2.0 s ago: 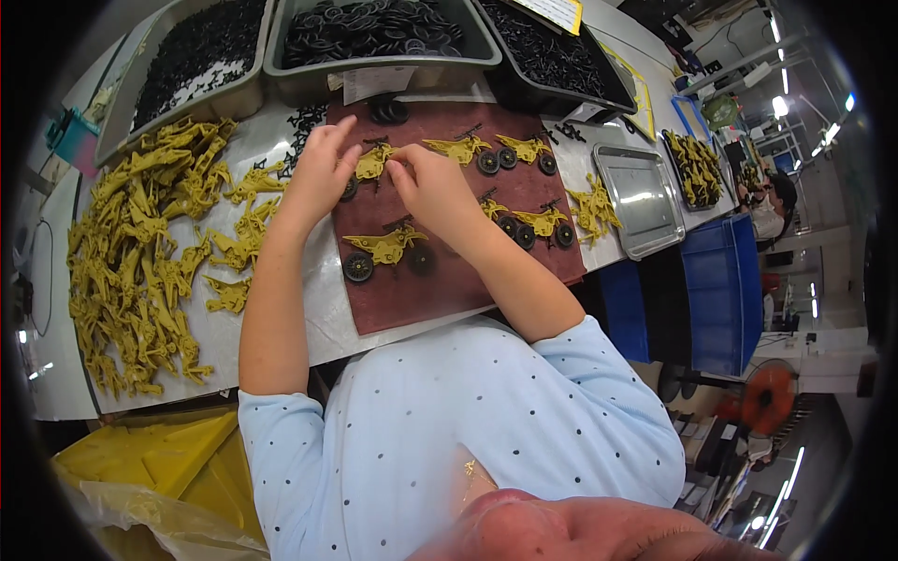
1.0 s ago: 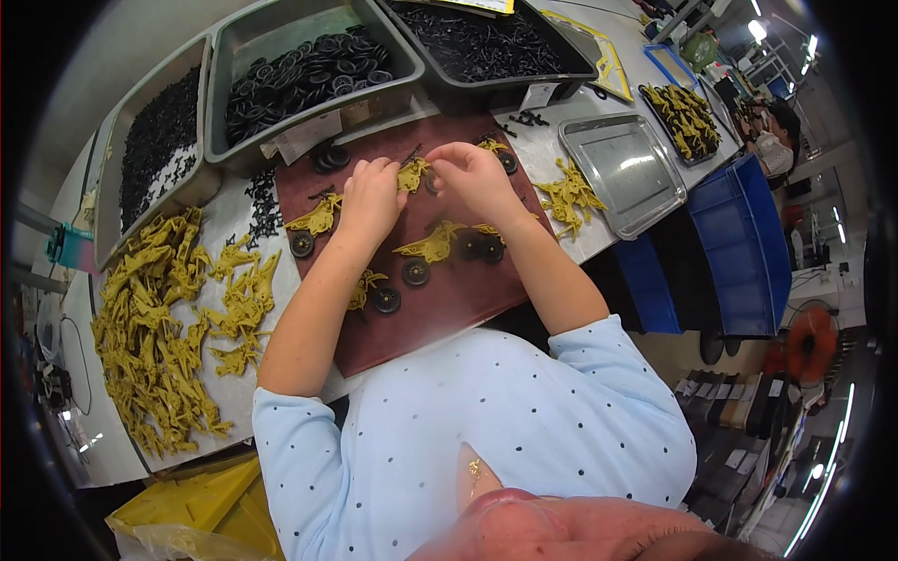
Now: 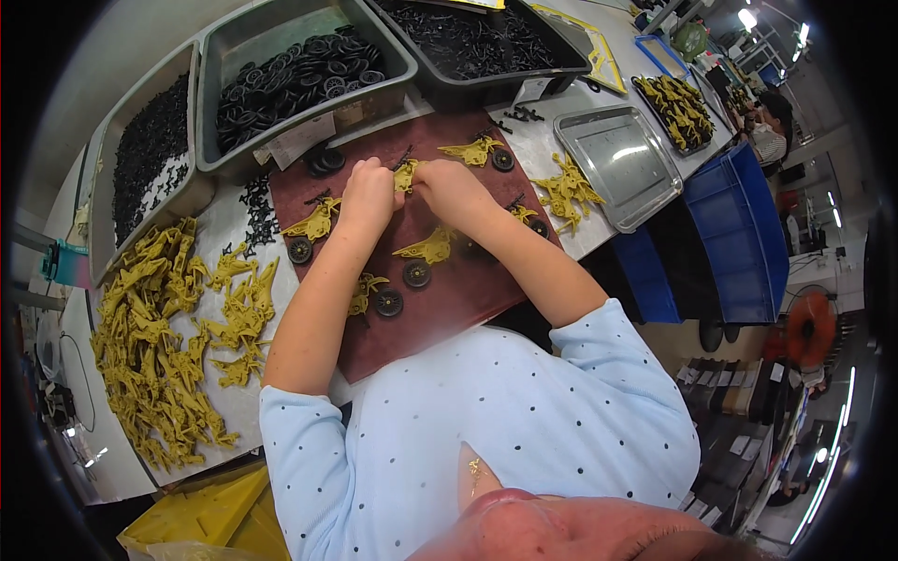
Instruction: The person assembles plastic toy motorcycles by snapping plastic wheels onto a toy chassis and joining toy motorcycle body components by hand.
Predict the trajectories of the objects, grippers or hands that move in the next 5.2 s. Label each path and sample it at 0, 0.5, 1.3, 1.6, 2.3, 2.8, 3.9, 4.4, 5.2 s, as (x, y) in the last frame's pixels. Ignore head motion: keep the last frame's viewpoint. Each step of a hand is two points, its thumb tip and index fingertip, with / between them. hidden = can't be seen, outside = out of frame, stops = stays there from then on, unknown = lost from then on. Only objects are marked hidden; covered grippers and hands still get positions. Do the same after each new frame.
left hand: (393, 197)/(386, 186) (394, 198)/(387, 186) (280, 186)/(283, 183) (265, 205)/(262, 198) (347, 181)/(345, 147) (455, 185)/(468, 124) (456, 169)/(450, 162) stops
right hand: (418, 186)/(418, 185) (413, 192)/(419, 194) (423, 197)/(428, 189) (422, 203)/(427, 196) (395, 205)/(387, 186) (470, 189)/(467, 171) (481, 167)/(481, 167) (478, 173)/(476, 174) (482, 169)/(486, 170)

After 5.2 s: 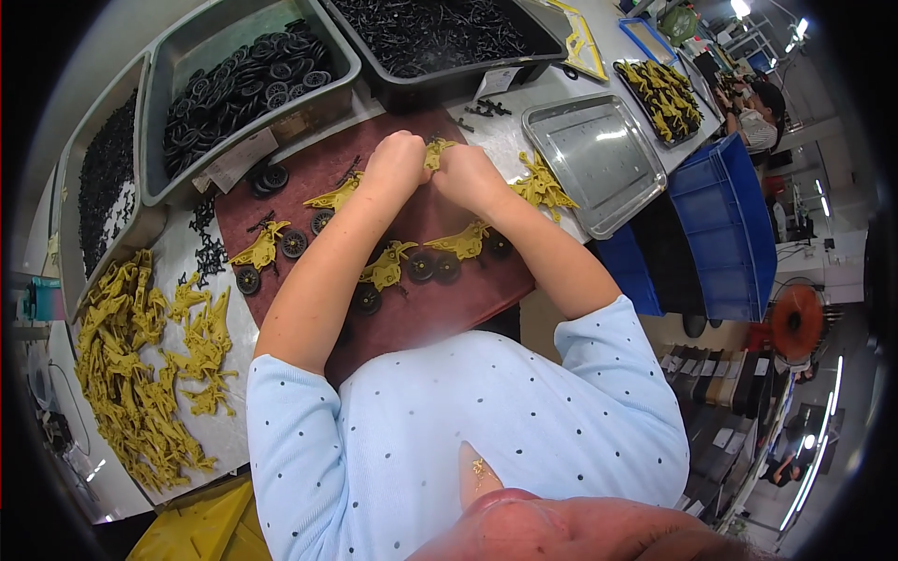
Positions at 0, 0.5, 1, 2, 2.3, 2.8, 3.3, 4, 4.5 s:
yellow toy motorcycle with black wheels: (464, 243) (464, 243) (464, 243) (464, 243) (464, 243) (484, 242) (473, 242) (477, 235) (472, 230)
yellow motorcycle body half: hidden hidden hidden (529, 201) (527, 201) (475, 235) (463, 239) (466, 233) (463, 231)
left hand: (419, 176)/(410, 160) (418, 172)/(413, 157) (421, 171)/(416, 157) (417, 168)/(410, 155) (426, 162)/(426, 145) (458, 256)/(470, 218) (449, 262)/(451, 230) (453, 255)/(454, 239) (458, 251)/(454, 242)
right hand: (439, 173)/(444, 172) (438, 171)/(447, 176) (440, 169)/(449, 175) (540, 179)/(546, 180) (515, 231)/(537, 216) (487, 236)/(475, 215) (474, 237)/(464, 215) (464, 248)/(479, 196) (465, 241)/(478, 199)

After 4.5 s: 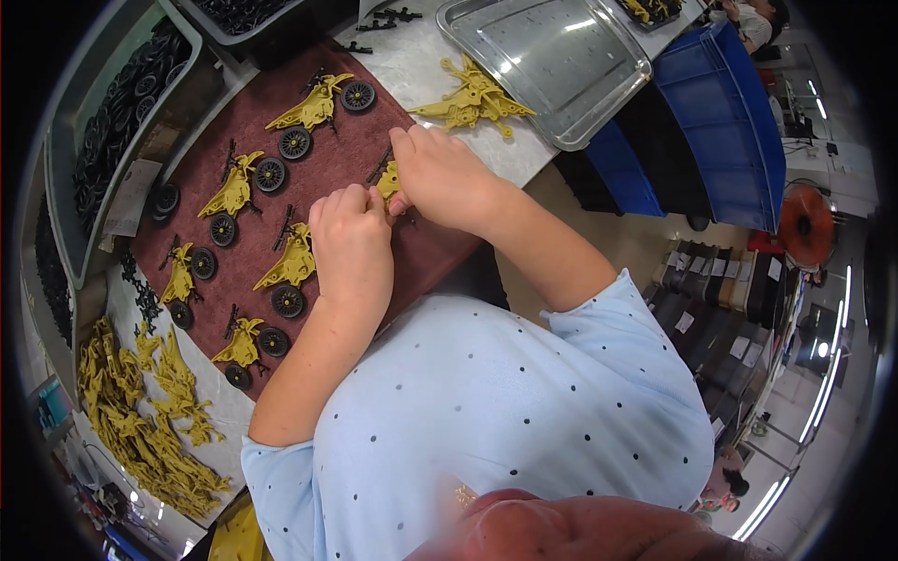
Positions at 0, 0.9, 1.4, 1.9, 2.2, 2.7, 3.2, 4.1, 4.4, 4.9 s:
yellow toy motorcycle with black wheels: (389, 182) (392, 189) (384, 192) (386, 186) (391, 195) (404, 210) (402, 239) (409, 199) (427, 195) (407, 208)
yellow motorcycle body half: hidden hidden hidden hidden hidden hidden (464, 109) (464, 109) (456, 109) (434, 102)
left hand: (385, 208)/(377, 199) (383, 216)/(378, 195) (388, 216)/(374, 190) (380, 206)/(373, 197) (374, 215)/(360, 194) (392, 243)/(381, 211) (366, 241)/(375, 224) (384, 218)/(387, 201) (422, 242)/(419, 205) (254, 262)/(241, 238)
right hand: (398, 188)/(402, 133) (399, 200)/(419, 175) (387, 212)/(397, 164) (389, 203)/(404, 157) (401, 189)/(405, 120) (407, 225)/(395, 185) (393, 243)/(392, 203) (475, 152)/(434, 128) (491, 107)/(476, 87) (456, 99)/(444, 86)

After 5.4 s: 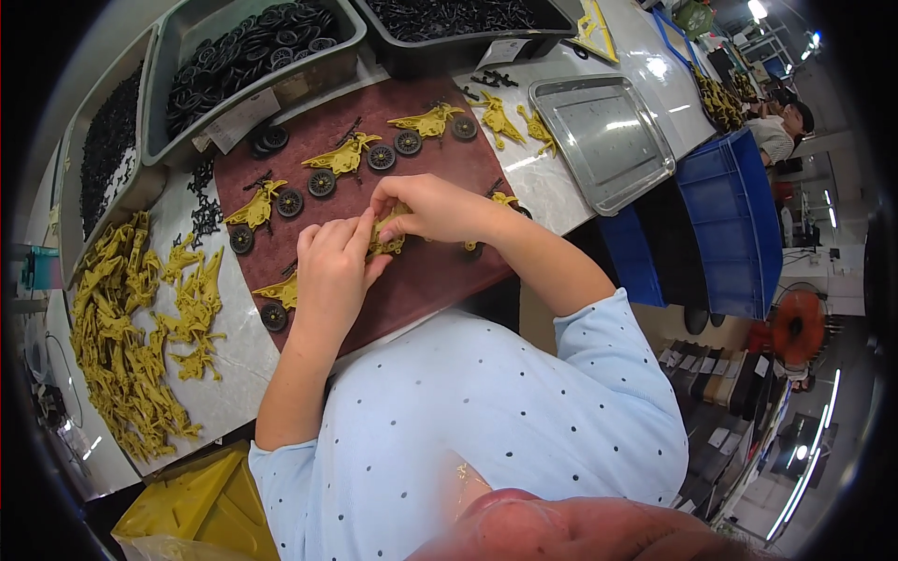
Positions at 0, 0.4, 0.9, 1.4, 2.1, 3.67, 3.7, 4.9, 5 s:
yellow toy motorcycle with black wheels: (382, 238) (382, 227) (384, 225) (381, 228) (389, 236) (400, 261) (399, 262) (394, 262) (396, 254)
left hand: (379, 261)/(374, 216) (377, 252)/(367, 219) (380, 252)/(368, 223) (374, 244)/(368, 224) (380, 257)/(365, 237) (377, 271)/(379, 253) (375, 271)/(379, 255) (378, 278)/(373, 261) (383, 282)/(374, 256)
right hand: (385, 236)/(377, 209) (394, 235)/(381, 205) (393, 237)/(383, 193) (393, 241)/(394, 198) (395, 240)/(393, 219) (401, 277)/(396, 239) (401, 278)/(397, 241) (400, 281)/(402, 238) (403, 277)/(400, 222)

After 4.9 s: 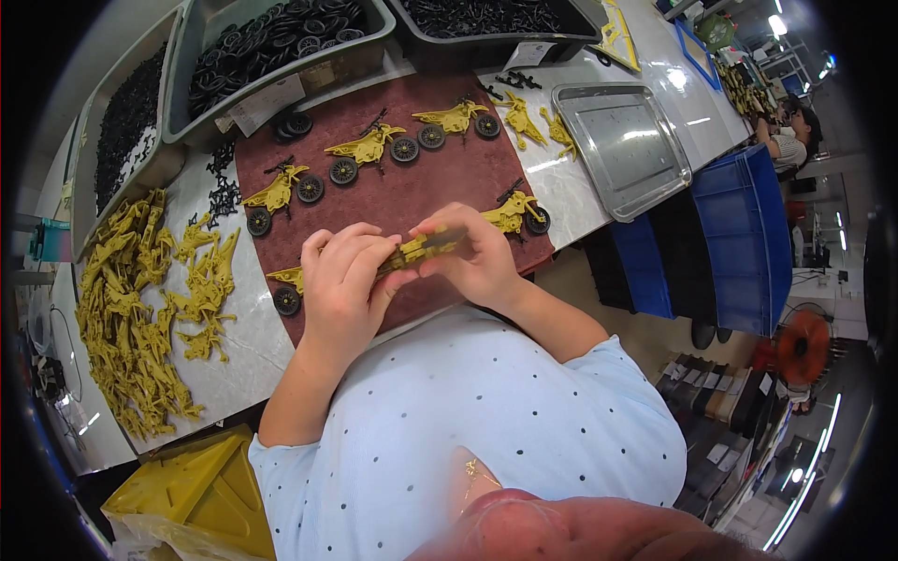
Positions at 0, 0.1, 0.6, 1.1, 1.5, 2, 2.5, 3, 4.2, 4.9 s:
yellow toy motorcycle with black wheels: (414, 251) (416, 244) (401, 220) (403, 220) (427, 247) (421, 269) (428, 294) (419, 264) (379, 266) (365, 272)
left hand: (396, 267)/(393, 249) (401, 272)/(394, 244) (386, 262)/(385, 229) (398, 271)/(398, 237) (402, 285)/(388, 255) (413, 295)/(395, 260) (404, 321)/(402, 287) (401, 296)/(399, 263) (400, 290)/(388, 239) (388, 282)/(360, 239)
right hand: (417, 272)/(422, 229) (421, 268)/(422, 212) (423, 249)/(433, 238) (419, 243)/(438, 242) (427, 286)/(424, 209) (417, 299)/(417, 245) (421, 321)/(425, 274) (420, 297)/(429, 226) (433, 284)/(422, 267) (410, 277)/(408, 241)

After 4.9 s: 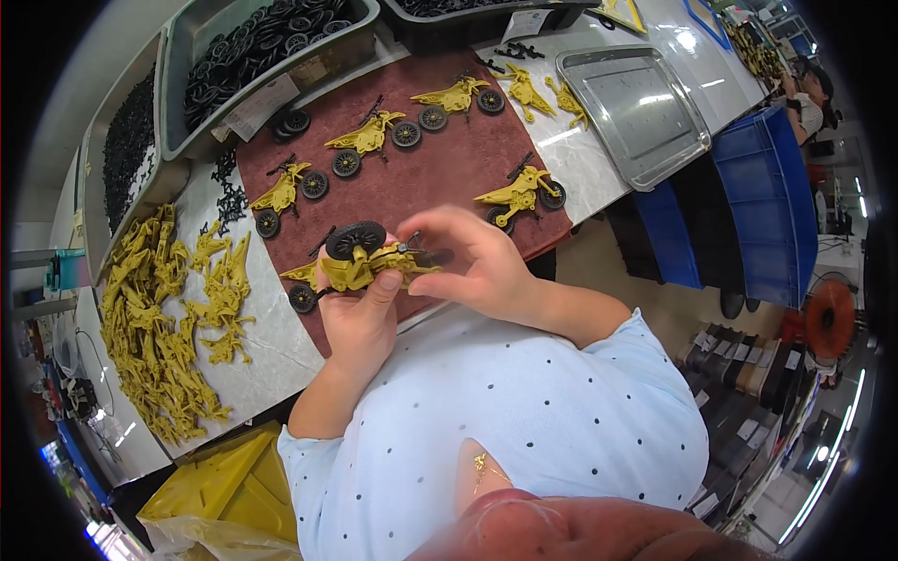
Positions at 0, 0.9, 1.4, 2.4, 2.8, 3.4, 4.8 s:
yellow toy motorcycle with black wheels: (370, 265) (353, 290) (358, 274) (376, 257) (402, 248) (399, 273) (461, 201)
left hand: (394, 274)/(363, 232) (378, 291)/(377, 266) (367, 307)/(358, 229) (385, 283)/(392, 218) (396, 274)/(400, 222) (393, 309)/(396, 250) (433, 224)/(430, 192)
right hand: (418, 267)/(413, 230) (399, 307)/(415, 288) (388, 297)/(377, 255) (406, 286)/(396, 247) (424, 278)/(430, 240) (424, 297)/(427, 264) (679, 52)/(685, 50)

